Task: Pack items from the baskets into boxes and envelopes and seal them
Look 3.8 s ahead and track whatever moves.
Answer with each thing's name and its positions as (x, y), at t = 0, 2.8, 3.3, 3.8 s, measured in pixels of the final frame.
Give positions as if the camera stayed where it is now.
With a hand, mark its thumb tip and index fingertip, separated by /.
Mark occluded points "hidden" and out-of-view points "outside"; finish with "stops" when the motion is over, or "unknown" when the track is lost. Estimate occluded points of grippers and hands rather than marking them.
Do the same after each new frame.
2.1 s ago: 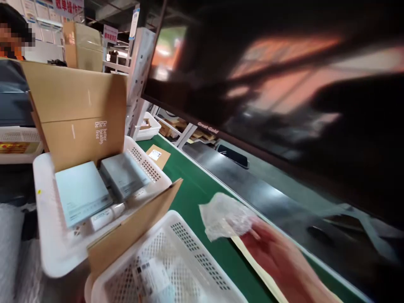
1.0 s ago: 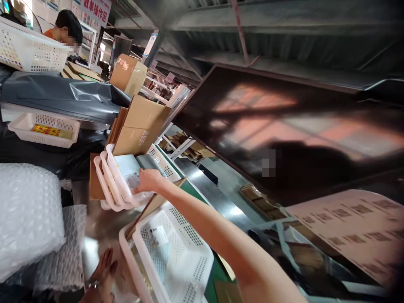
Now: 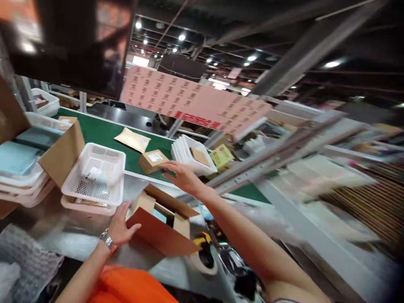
brown cardboard shipping box: (163, 221) (169, 250) (167, 252) (167, 253)
yellow tape dispenser with tape roll: (204, 253) (276, 256) (231, 248) (222, 243)
left hand: (137, 223)/(131, 202) (169, 216)/(163, 213) (171, 208)/(163, 199) (177, 216)/(174, 223)
right hand: (164, 174)/(159, 168) (254, 256)/(240, 247) (212, 251)/(202, 243) (203, 252)/(194, 243)

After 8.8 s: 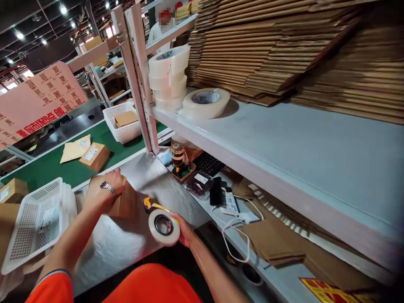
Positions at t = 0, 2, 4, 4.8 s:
brown cardboard shipping box: (114, 198) (124, 207) (104, 208) (97, 214)
yellow tape dispenser with tape roll: (162, 224) (168, 196) (164, 197) (164, 197)
white shipping label: (48, 219) (48, 219) hidden (113, 215)
left hand: (121, 175)/(119, 172) (153, 233)/(155, 236) unknown
right hand: (166, 213)/(161, 216) (165, 207)/(159, 199) (92, 227)/(97, 218) (117, 242)/(121, 238)

